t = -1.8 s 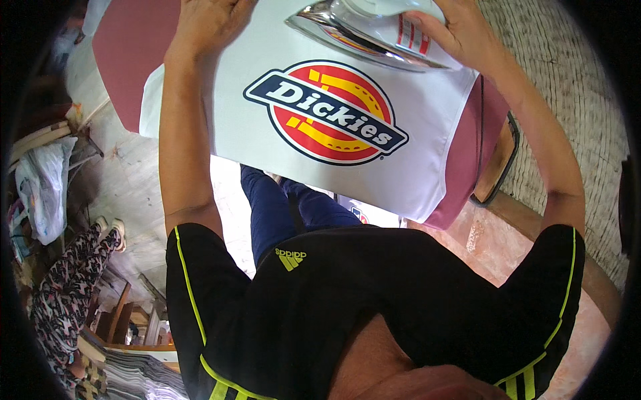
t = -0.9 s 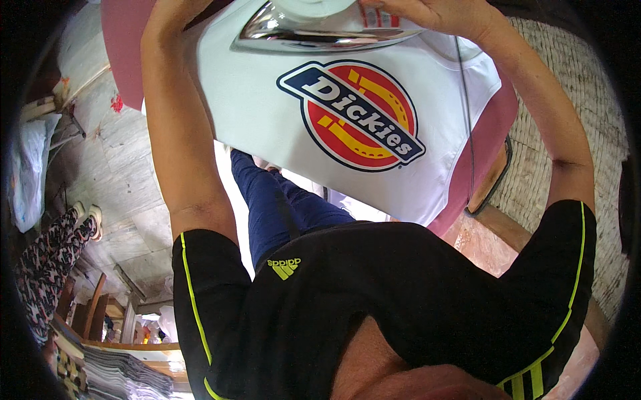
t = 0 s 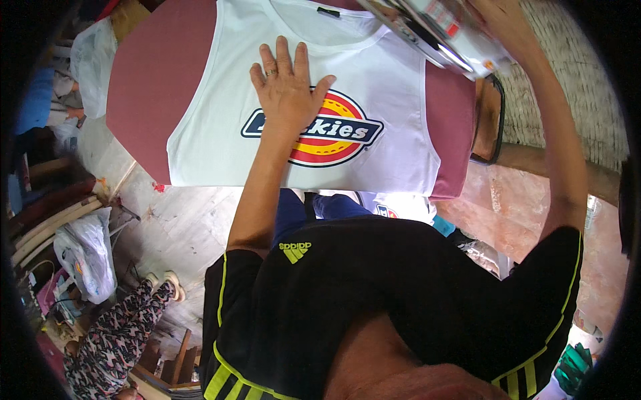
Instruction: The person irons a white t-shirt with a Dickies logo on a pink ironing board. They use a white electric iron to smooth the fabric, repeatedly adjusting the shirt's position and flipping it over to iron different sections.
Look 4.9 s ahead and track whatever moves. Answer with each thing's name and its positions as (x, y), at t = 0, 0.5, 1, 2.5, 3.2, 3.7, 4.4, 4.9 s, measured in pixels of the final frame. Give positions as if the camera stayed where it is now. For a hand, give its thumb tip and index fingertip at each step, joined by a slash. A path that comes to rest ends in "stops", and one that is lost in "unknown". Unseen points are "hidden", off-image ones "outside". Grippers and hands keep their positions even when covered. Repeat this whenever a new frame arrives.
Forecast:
white electric iron: (441, 30) (436, 51) (365, 21) (383, 72) (378, 75) (368, 76) (468, 121) (423, 78)
white Dickies sleeveless shirt: (314, 92) (314, 92) (314, 92) (312, 105) (312, 105) (313, 107) (310, 101) (313, 97)
left hand: (326, 76)/(299, 48) (396, 123)/(390, 82) outside outside outside outside outside outside
right hand: outside (453, 31)/(451, 30) (374, 5)/outside (406, 70)/(406, 55) (399, 78)/(399, 59) (387, 82)/(388, 61) (487, 114)/(488, 107) (435, 75)/(446, 72)

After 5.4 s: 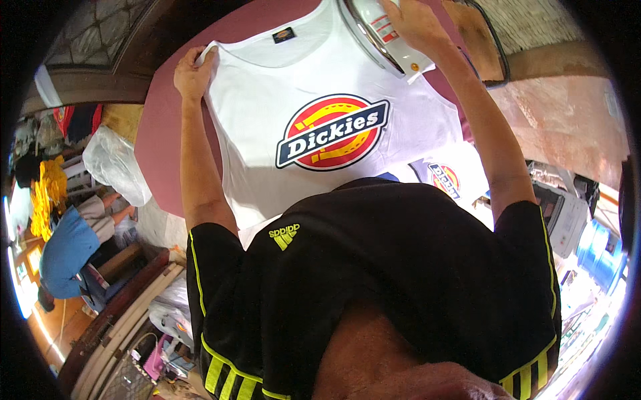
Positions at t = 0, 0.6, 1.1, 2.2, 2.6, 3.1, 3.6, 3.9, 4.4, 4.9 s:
white electric iron: (383, 32) (381, 21) (328, 27) (278, 53) (246, 60) (241, 68) (246, 62) (236, 71) (236, 101) (231, 191)
white Dickies sleeveless shirt: (324, 102) (326, 100) (324, 107) (325, 104) (332, 103) (335, 101) (333, 101) (311, 108) (309, 113) (314, 108)
left hand: (216, 48)/(208, 48) (216, 44)/(211, 44) (213, 49)/(208, 48) (209, 47)/(208, 50) (206, 67)/(197, 66) (200, 67)/(200, 67) (198, 69)/(199, 67) (184, 106)/(177, 107) (224, 191)/(226, 201) (226, 233)/(224, 230)
right hand: (386, 1)/(401, 1) outside (329, 9)/(330, 1) (266, 34)/(275, 25) (215, 36)/(233, 27) (211, 45)/(228, 36) (222, 38)/(237, 31) (205, 55)/(226, 49) (215, 87)/(217, 76) (223, 188)/(215, 170)

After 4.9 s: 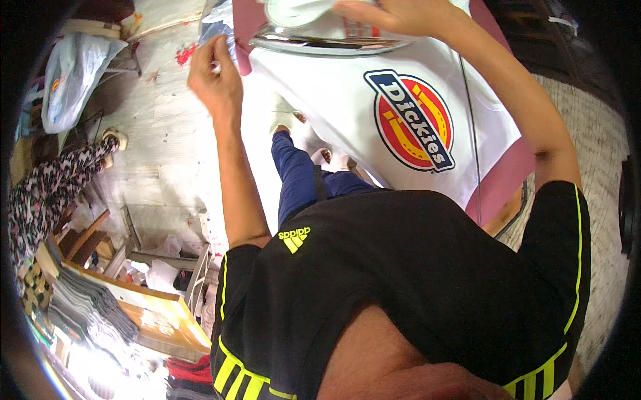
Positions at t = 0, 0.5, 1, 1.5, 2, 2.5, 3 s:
white electric iron: (329, 24) (477, 33) (495, 103) (479, 94) (473, 83) (474, 82) (504, 130)
left hand: (226, 39)/(227, 36) (466, 150)/(485, 127) (446, 170)/(450, 163) (367, 44)/(360, 6) (368, 43)/(360, 7) (365, 48)/(356, 12) (363, 50)/(362, 15)
right hand: (340, 12)/outside outside (514, 104)/(514, 96) (494, 91)/(495, 84) (489, 87)/(491, 78) (489, 85)/(491, 78) (526, 123)/(529, 123)

